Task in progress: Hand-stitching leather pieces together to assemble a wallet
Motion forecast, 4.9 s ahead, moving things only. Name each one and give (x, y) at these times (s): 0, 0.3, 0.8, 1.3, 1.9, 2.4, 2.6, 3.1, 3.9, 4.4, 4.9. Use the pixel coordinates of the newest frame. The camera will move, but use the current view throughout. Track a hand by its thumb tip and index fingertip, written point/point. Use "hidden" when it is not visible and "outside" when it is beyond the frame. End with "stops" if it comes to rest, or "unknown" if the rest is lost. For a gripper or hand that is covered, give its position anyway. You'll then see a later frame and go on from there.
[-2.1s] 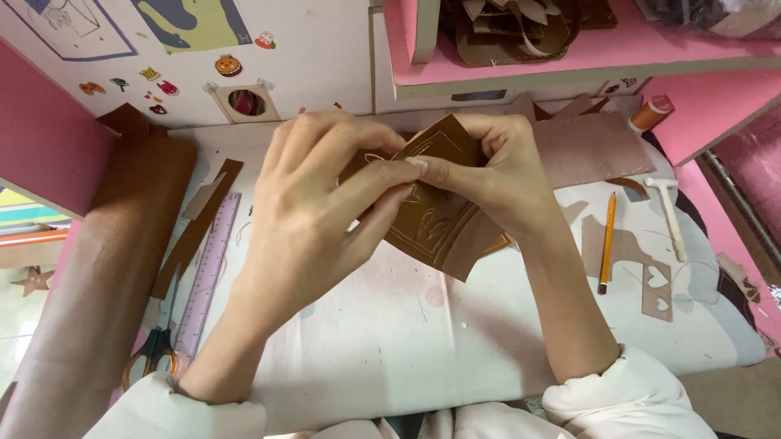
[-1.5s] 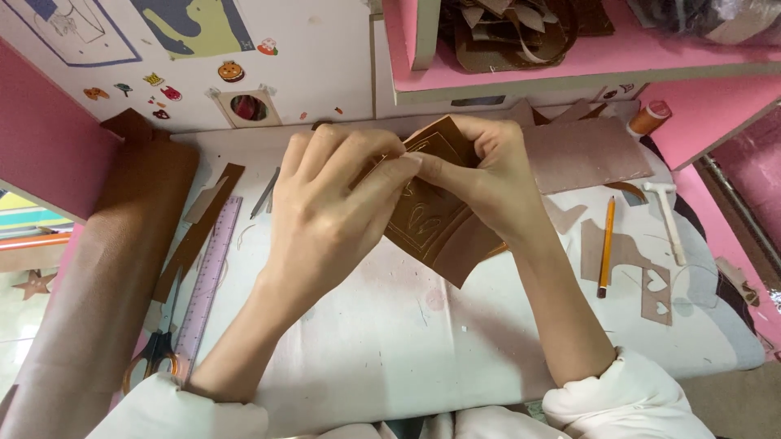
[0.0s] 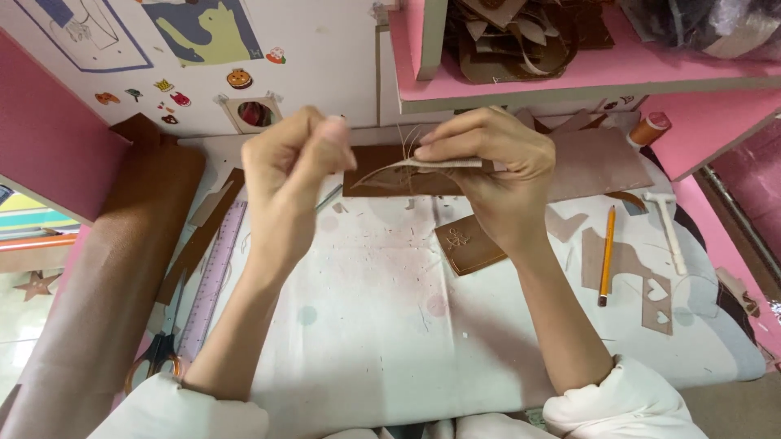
brown stitched leather wallet panel: (421, 174) (421, 187) (422, 188) (410, 206) (447, 214) (448, 209) (448, 199) (435, 196) (432, 197) (417, 190) (417, 196)
sewing needle with thread: hidden hidden hidden (372, 152) (444, 195) (458, 215) (430, 204) (413, 147) (402, 151) (395, 155) (392, 151)
left hand: (338, 123)/(346, 171) (397, 160)/(401, 170) (399, 173)/(398, 178) (354, 121)/(366, 146) (413, 165)/(419, 187) (417, 191)/(424, 200) (405, 193)/(403, 194) (384, 158)/(384, 178) (383, 164)/(374, 179) stops
right hand: (419, 155)/(423, 154) (405, 166)/(407, 170) (411, 160)/(408, 167) (397, 177)/(399, 179) (412, 156)/(412, 150) (417, 145)/(420, 147) (436, 128)/(437, 126) (434, 130)/(437, 127) (419, 144)/(440, 136) (407, 151)/(426, 147) (414, 144)/(433, 141)

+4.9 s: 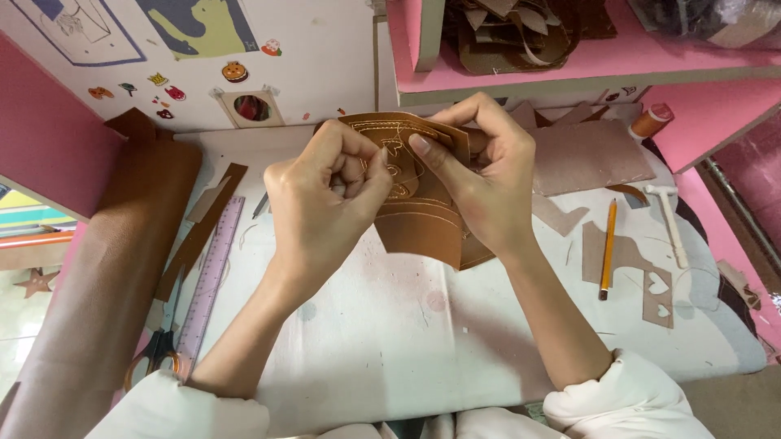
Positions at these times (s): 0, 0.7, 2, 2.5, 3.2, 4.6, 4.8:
brown stitched leather wallet panel: (415, 190) (411, 198) (429, 199) (465, 221) (465, 222) (440, 209) (440, 205)
sewing needle with thread: (389, 145) (388, 146) (264, 53) (428, 173) (432, 170) hidden hidden
left hand: (379, 154)/(368, 170) (378, 156)/(366, 175) (269, 77)/(275, 78) (404, 178)/(417, 183) (400, 177)/(420, 181) (409, 156)/(395, 164) (395, 150)/(400, 158)
right hand: (411, 137)/(431, 134) (411, 141)/(426, 136) (428, 157)/(418, 158) (452, 168)/(435, 161) (455, 170)/(435, 160) (414, 158)/(431, 169) (412, 156)/(437, 174)

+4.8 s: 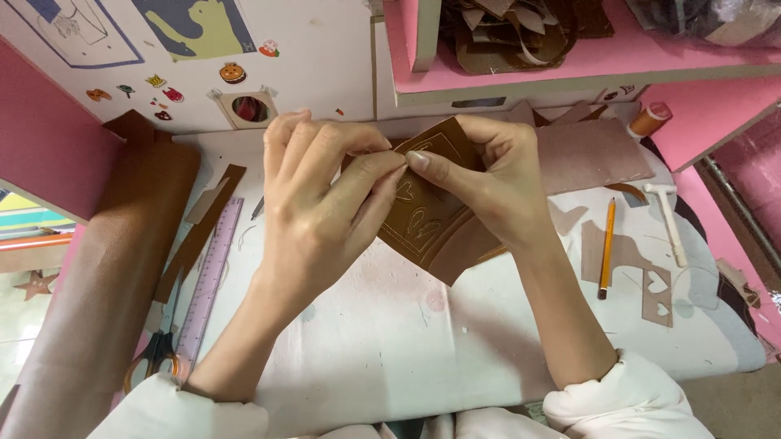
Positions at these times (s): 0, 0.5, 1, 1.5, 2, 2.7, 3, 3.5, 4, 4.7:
brown stitched leather wallet panel: (437, 205) (426, 172) (419, 178) (417, 175) (387, 169) (395, 156) (395, 159) (398, 160) (392, 170) (424, 200)
sewing needle with thread: hidden hidden hidden (396, 163) (388, 162) (376, 162) (379, 156) (384, 147) hidden hidden
left hand: (392, 150)/(396, 158) (322, 180)/(324, 185) (382, 165)/(392, 176) (375, 177)/(385, 179) (344, 143)/(370, 154) (359, 169)/(370, 167) (356, 170)/(368, 169) (363, 159)/(375, 160) (356, 152)/(370, 117) (353, 136)/(364, 133)
right hand: (409, 156)/(434, 174) (424, 121)/(434, 120) (427, 135)/(404, 161) (406, 146)/(408, 154) (402, 171)/(400, 170) (410, 159)/(406, 157) (409, 160)/(405, 161) (413, 159)/(408, 164) (402, 162)/(405, 172) (408, 145)/(423, 134)

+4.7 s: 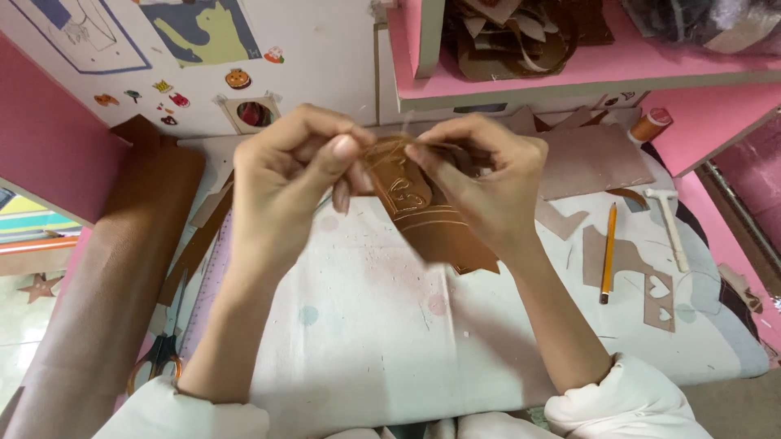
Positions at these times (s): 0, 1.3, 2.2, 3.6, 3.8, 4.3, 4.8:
brown stitched leather wallet panel: (425, 205) (418, 208) (419, 212) (396, 213) (396, 230) (430, 202) (454, 216)
sewing needle with thread: hidden (397, 141) (395, 146) (379, 190) (356, 157) (319, 111) (419, 169)
left hand: (355, 142)/(366, 139) (373, 161)/(377, 165) (373, 162)/(380, 164) (376, 160)/(379, 176) (332, 116)/(350, 123) (324, 122)/(334, 100) (398, 174)/(411, 161)
right hand: (408, 151)/(423, 140) (411, 146)/(431, 138) (416, 145)/(427, 130) (390, 175)/(396, 165) (387, 181)/(386, 177) (422, 155)/(417, 157) (424, 140)/(427, 162)

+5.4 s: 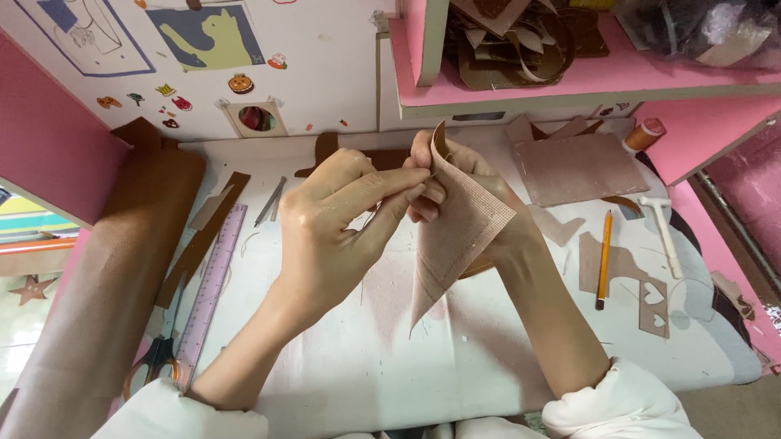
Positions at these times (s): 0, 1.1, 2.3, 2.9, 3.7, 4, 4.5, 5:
brown stitched leather wallet panel: (455, 222) (428, 213) (403, 189) (413, 188) (432, 202) (430, 199) (420, 210) (411, 195)
sewing needle with thread: (431, 176) hidden hidden (384, 182) hidden hidden (401, 153) (403, 171)
left hand: (409, 182)/(417, 174) (385, 160)/(381, 168) (358, 161)/(362, 158) (372, 184)/(377, 189) (392, 218)/(398, 210) (402, 189)/(407, 173) (393, 160)/(382, 175) (397, 161)/(366, 162)
right hand: (427, 150)/(429, 168) (413, 159)/(415, 153) (406, 171)/(402, 183) (421, 163)/(405, 177) (434, 134)/(440, 122) (432, 131)/(440, 130) (414, 150)/(430, 142) (405, 163)/(415, 156)

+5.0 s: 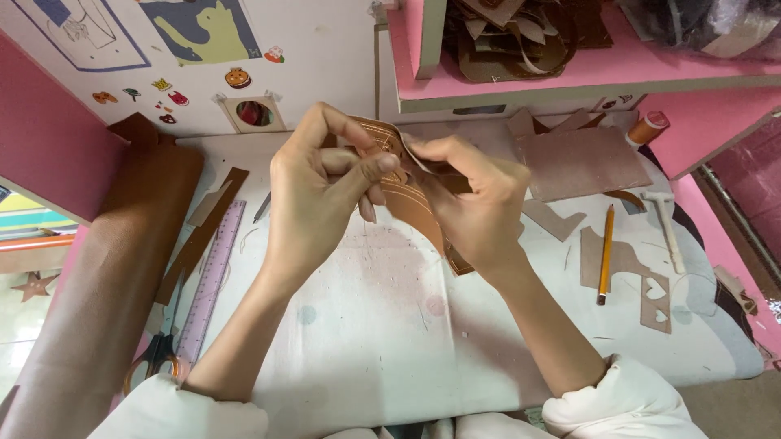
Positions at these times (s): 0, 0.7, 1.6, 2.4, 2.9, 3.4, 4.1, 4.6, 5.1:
brown stitched leather wallet panel: (409, 189) (408, 195) (446, 220) (454, 227) (449, 208) (449, 208) (441, 214) (433, 219) (432, 220)
sewing needle with thread: (400, 165) (392, 138) hidden hidden (415, 169) (418, 168) hidden hidden hidden
left hand: (394, 155)/(363, 155) (371, 131)/(366, 143) (361, 145)/(373, 147) (397, 185)/(413, 192) (391, 179)/(414, 172) (389, 172)/(414, 173) (378, 186)/(402, 187) (391, 192)/(399, 206) (387, 175)/(390, 189)
right hand: (402, 156)/(413, 150) (400, 159)/(398, 152) (435, 158)/(434, 178) (433, 163)/(432, 178) (428, 159)/(433, 171) (428, 158)/(435, 174) (413, 174)/(431, 188) (408, 185)/(436, 199) (415, 175)/(433, 189)

